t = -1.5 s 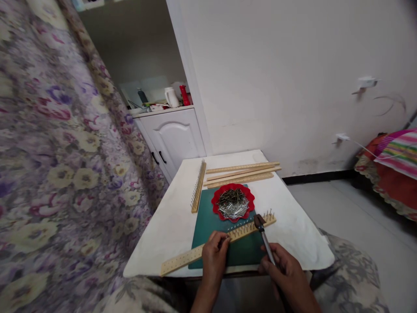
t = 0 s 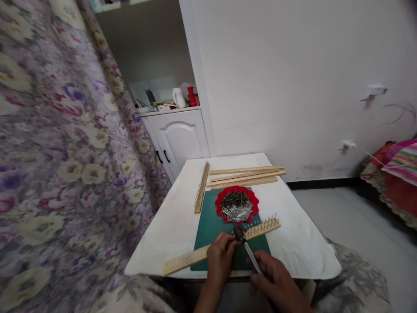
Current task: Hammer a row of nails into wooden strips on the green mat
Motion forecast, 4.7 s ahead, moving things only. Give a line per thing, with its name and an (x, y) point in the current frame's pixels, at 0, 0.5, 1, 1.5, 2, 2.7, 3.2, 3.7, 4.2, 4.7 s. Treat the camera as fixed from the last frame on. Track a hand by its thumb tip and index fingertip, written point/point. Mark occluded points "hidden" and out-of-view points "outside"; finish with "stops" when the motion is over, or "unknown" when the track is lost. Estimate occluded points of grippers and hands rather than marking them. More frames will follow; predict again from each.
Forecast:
claw hammer: (250, 253) (277, 244) (280, 242) (276, 243) (274, 245) (274, 255) (272, 257) (246, 251) (237, 251) (260, 250)
metal nail: hidden hidden hidden (239, 209) (262, 264) (229, 245) (229, 237) (230, 236) (229, 238) hidden
left hand: (233, 242)/(236, 245) (237, 216)/(240, 217) (243, 215)/(243, 216) (236, 210)/(238, 211) (257, 264)/(257, 272) (232, 248)/(232, 252) (227, 237)/(230, 240) (228, 238)/(231, 241) (226, 240)/(228, 247) (224, 249)/(223, 237)
right hand: (253, 277)/(250, 269) (278, 261)/(274, 256) (280, 259)/(276, 256) (276, 258)/(272, 254) (267, 257)/(268, 250) (268, 268)/(267, 261) (267, 272)/(266, 264) (243, 264)/(242, 260) (237, 270)/(235, 264) (259, 269)/(258, 263)

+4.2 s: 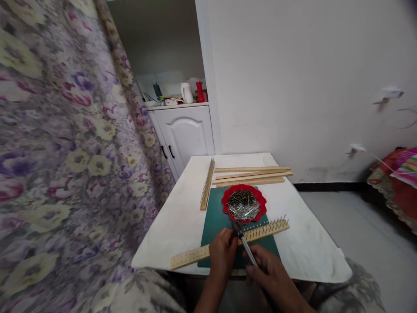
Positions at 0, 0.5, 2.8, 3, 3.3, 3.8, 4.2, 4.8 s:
claw hammer: (248, 250) (271, 249) hidden (287, 244) (286, 245) (289, 251) stops
wooden strip with dark knot, partly nailed: (233, 243) (232, 242) (240, 238) stops
metal nail: hidden hidden hidden (243, 207) (271, 263) (277, 272) (255, 255) (245, 236)
left hand: (233, 238)/(235, 244) (231, 246)/(231, 235) (242, 208)/(244, 210) (241, 208)/(244, 211) (265, 261)/(266, 271) (271, 270)/(269, 273) (255, 255)/(256, 256) (243, 236)/(247, 240)
right hand: (248, 269)/(246, 262) (271, 268)/(268, 262) unknown

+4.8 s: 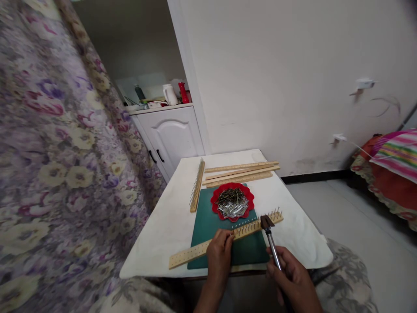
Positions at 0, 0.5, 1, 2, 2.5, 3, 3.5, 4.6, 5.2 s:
claw hammer: (273, 247) (258, 247) (246, 247) (261, 244) (264, 242) (266, 241) (270, 242) (280, 245) (269, 244)
metal nail: hidden hidden hidden hidden hidden (228, 214) (258, 262) (229, 230) (230, 231)
left hand: (231, 235)/(235, 238) (233, 235)/(236, 238) (232, 236)/(235, 241) (224, 216)/(227, 217) (226, 208)/(227, 209) (229, 218)/(232, 221) (252, 262)/(252, 267) (227, 229)/(230, 235) (228, 231)/(231, 234)
right hand: (267, 261)/(267, 252) (256, 266)/(255, 260) (247, 267)/(245, 259) (260, 265)/(259, 260) (266, 263)/(261, 258) (264, 257)/(262, 251) (264, 256)/(264, 248) (275, 255)/(272, 246) (265, 255)/(262, 250)

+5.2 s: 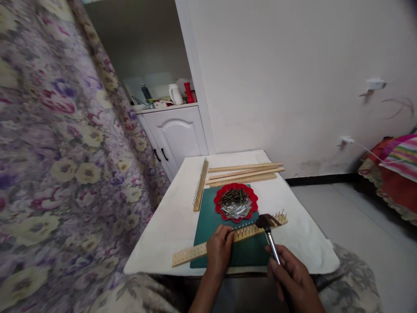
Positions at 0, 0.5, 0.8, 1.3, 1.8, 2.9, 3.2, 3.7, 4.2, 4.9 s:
claw hammer: (273, 246) (243, 245) (241, 245) (247, 241) (242, 243) (271, 238) (271, 240) (273, 241) (271, 243) (274, 244)
metal nail: hidden hidden hidden hidden hidden hidden hidden hidden (234, 204) (263, 264)
left hand: (232, 231)/(235, 234) (231, 233)/(233, 240) (230, 235)/(232, 241) (232, 234)/(235, 238) (230, 235)/(231, 243) (237, 209)/(238, 210) (238, 210)/(239, 210) (234, 210)/(237, 211) (231, 207)/(235, 206) (258, 265)/(260, 268)
right hand: (269, 257)/(266, 251) (241, 256)/(238, 255) (241, 259)/(239, 257) (244, 252)/(240, 249) (240, 255)/(238, 254) (272, 254)/(267, 251) (272, 256)/(267, 251) (273, 257)/(267, 252) (268, 256)/(265, 252) (267, 258)/(267, 247)

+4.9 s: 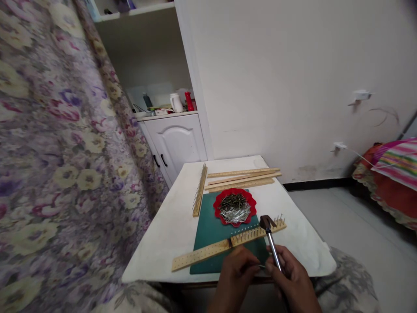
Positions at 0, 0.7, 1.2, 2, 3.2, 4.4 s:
claw hammer: (273, 247) (275, 250) (272, 249) (245, 252) (264, 250) (269, 250)
metal nail: (263, 267) (231, 244) (233, 241) (233, 242) hidden hidden
left hand: (258, 268)/(260, 271) (233, 245)/(233, 250) (232, 241)/(234, 246) (231, 244)/(234, 249) (226, 214)/(226, 216) (257, 283)/(256, 283)
right hand: (266, 260)/(267, 251) (268, 262)/(267, 253) (268, 262)/(266, 254) (244, 268)/(244, 269) (264, 268)/(257, 263) (263, 263)/(263, 255)

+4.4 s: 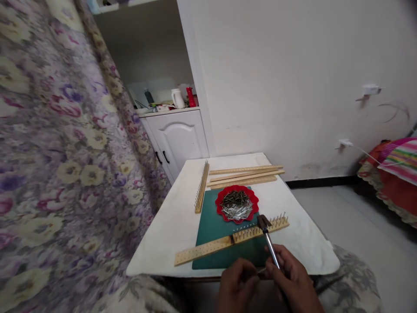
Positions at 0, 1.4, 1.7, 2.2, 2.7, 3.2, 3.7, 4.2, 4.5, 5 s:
claw hammer: (271, 247) (266, 253) (266, 252) (252, 250) (237, 246) (239, 248) (261, 246) (266, 243) (268, 240) (266, 247)
metal nail: (261, 270) (225, 236) (225, 236) (229, 235) (229, 236) (229, 237) hidden hidden hidden hidden
left hand: (259, 279)/(257, 279) (223, 236)/(226, 240) (223, 237)/(226, 240) (227, 236)/(229, 239) (226, 238)/(227, 245) (226, 239)/(229, 243) (226, 213)/(227, 214) (226, 209)/(228, 212) (231, 227)/(234, 231) (253, 275)/(250, 274)
right hand: (265, 260)/(265, 252) (263, 265)/(262, 258) (262, 266)/(261, 259) (250, 267)/(249, 264) (237, 261)/(233, 256) (240, 266)/(237, 261) (262, 263)/(258, 259) (265, 261)/(262, 258) (265, 255)/(264, 251) (261, 263)/(261, 256)

